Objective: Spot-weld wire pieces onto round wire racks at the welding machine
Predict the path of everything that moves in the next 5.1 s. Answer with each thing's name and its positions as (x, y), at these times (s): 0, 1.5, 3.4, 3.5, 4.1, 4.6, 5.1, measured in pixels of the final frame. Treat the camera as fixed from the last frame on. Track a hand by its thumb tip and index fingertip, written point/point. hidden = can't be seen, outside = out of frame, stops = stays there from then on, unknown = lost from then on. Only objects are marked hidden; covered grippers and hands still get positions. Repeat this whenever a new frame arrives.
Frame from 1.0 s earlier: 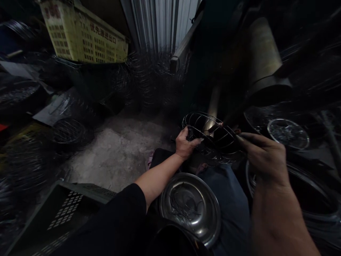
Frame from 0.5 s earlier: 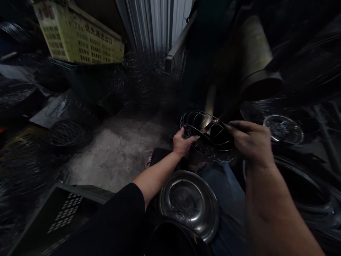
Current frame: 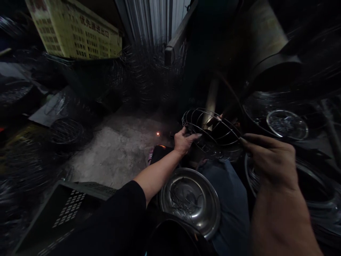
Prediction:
left hand: (201, 135)/(195, 129) (202, 139)/(196, 137) (201, 131)/(195, 130) (201, 131)/(195, 131) (200, 130)/(196, 132) (200, 130)/(199, 135) unknown
right hand: (237, 141)/(242, 136) (243, 150)/(247, 145) (231, 151)/(234, 146) (230, 151)/(234, 146) (235, 146)/(240, 142) (233, 137)/(237, 131) (231, 129)/(235, 124)

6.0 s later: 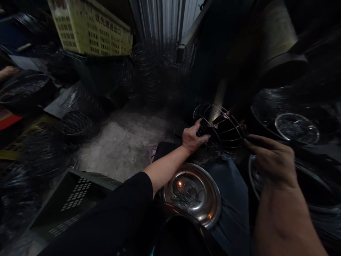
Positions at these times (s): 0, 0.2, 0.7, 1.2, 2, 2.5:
round wire rack: (220, 130) (220, 129) (218, 127) (213, 125) (218, 131) (214, 130)
left hand: (212, 136)/(205, 120) (212, 137)/(206, 119) (211, 137)/(204, 118) (211, 131)/(198, 117) (212, 133)/(202, 125) (207, 131)/(199, 127)
right hand: (241, 142)/(249, 136) (239, 142)/(250, 136) (238, 138)/(248, 134) (234, 123)/(232, 115) (245, 130)/(251, 124) (236, 125)/(244, 120)

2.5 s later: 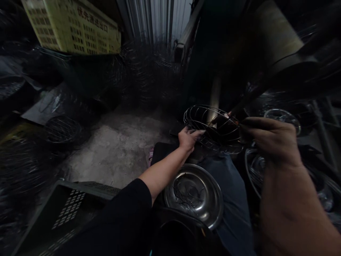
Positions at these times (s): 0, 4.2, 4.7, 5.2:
steel bowl of wire pieces: (193, 196) hidden (173, 185) (182, 180)
left hand: (205, 130)/(197, 127) (50, 195)/(50, 184) (188, 192)/(183, 182) (189, 181)/(187, 173)

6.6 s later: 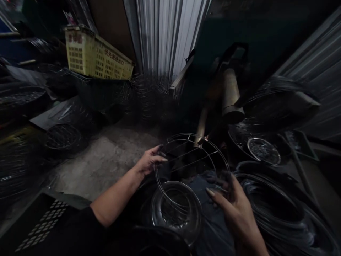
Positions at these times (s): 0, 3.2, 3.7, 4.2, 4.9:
round wire rack: (192, 167) (200, 144) (202, 145) (205, 146) (198, 149)
right hand: (206, 184)/(213, 172) (189, 206)/(185, 200) (185, 208)/(181, 197) (186, 200)/(184, 191) (180, 217)/(175, 224)

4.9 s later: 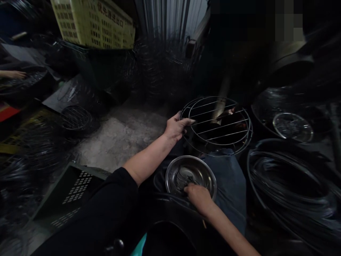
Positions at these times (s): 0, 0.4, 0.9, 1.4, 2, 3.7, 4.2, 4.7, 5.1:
round wire rack: (216, 126) (221, 124) (219, 124) (219, 115) (220, 103) (224, 102) (223, 103) stops
small bent wire piece: hidden hidden (220, 180) (228, 177) (224, 129) (226, 121) hidden hidden hidden
small bent wire piece: hidden hidden hidden hidden hidden hidden hidden (197, 175) (230, 196)
left hand: (196, 120)/(189, 111) (194, 118)/(188, 112) (194, 118)/(188, 111) (190, 112)/(183, 105) (196, 98)/(190, 93) (202, 91)/(197, 86) unknown
right hand: (192, 190)/(186, 195) (195, 192)/(186, 182) (222, 182)/(220, 178) (230, 180)/(230, 178) (224, 128)/(226, 127) (227, 119)/(230, 120) (186, 182)/(181, 181) (204, 178)/(196, 177) (241, 199)/(236, 196)

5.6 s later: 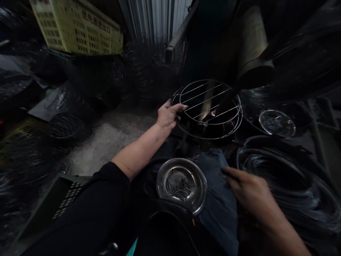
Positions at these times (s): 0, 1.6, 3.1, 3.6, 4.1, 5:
round wire rack: (207, 110) (207, 103) stops
small bent wire piece: (220, 171) (206, 124) hidden hidden hidden hidden
left hand: (186, 106)/(174, 97) (187, 99)/(175, 92) (183, 99)/(171, 96) (188, 106)/(175, 97) (194, 104)/(178, 97) (193, 100)/(174, 96)
right hand: (223, 175)/(216, 170) (208, 123)/(212, 125) (183, 184)/(179, 182) (209, 130)/(208, 129) (208, 123)/(210, 126) (206, 123)/(209, 124)

